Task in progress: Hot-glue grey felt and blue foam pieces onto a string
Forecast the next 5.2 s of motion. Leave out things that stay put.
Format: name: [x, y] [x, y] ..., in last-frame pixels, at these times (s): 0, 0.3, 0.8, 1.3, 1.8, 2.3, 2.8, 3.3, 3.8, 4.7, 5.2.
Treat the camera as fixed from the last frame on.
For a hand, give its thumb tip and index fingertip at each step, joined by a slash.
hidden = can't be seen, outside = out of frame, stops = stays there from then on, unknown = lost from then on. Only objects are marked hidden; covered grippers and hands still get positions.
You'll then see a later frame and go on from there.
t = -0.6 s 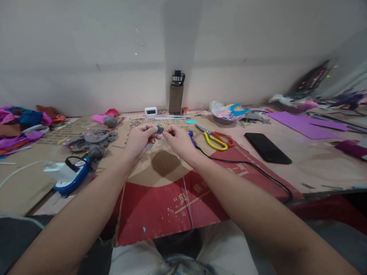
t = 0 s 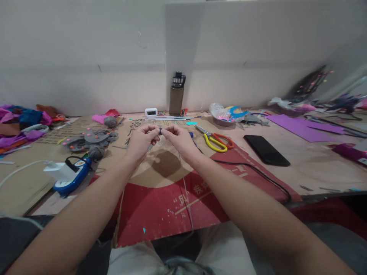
grey felt and blue foam piece on a string: [160, 131] [162, 133] [160, 132] [159, 129] [151, 123] [149, 123] [147, 124] [147, 124] [147, 123] [147, 123] [151, 124]
blue hot glue gun: [192, 137] [192, 137] [192, 137] [192, 137] [184, 139] [181, 126] [173, 123] [170, 125] [169, 125] [169, 125] [182, 133]
left hand: [160, 129]/[159, 131] [163, 131]/[162, 133] [161, 129]/[159, 131] [158, 128]/[157, 129] [151, 123]/[149, 124] [149, 124]/[146, 126] [145, 125]/[142, 126] [146, 125]/[144, 126] [148, 125]/[145, 127] [146, 124]/[143, 126] [152, 125]/[148, 127]
right hand: [162, 130]/[165, 134] [164, 131]/[168, 136] [162, 132]/[165, 135] [164, 132]/[165, 135] [186, 134]/[189, 136] [183, 136]/[184, 132] [172, 136]/[169, 131] [171, 138]/[167, 134] [171, 138]/[167, 134] [170, 138]/[168, 133] [184, 140]/[188, 138]

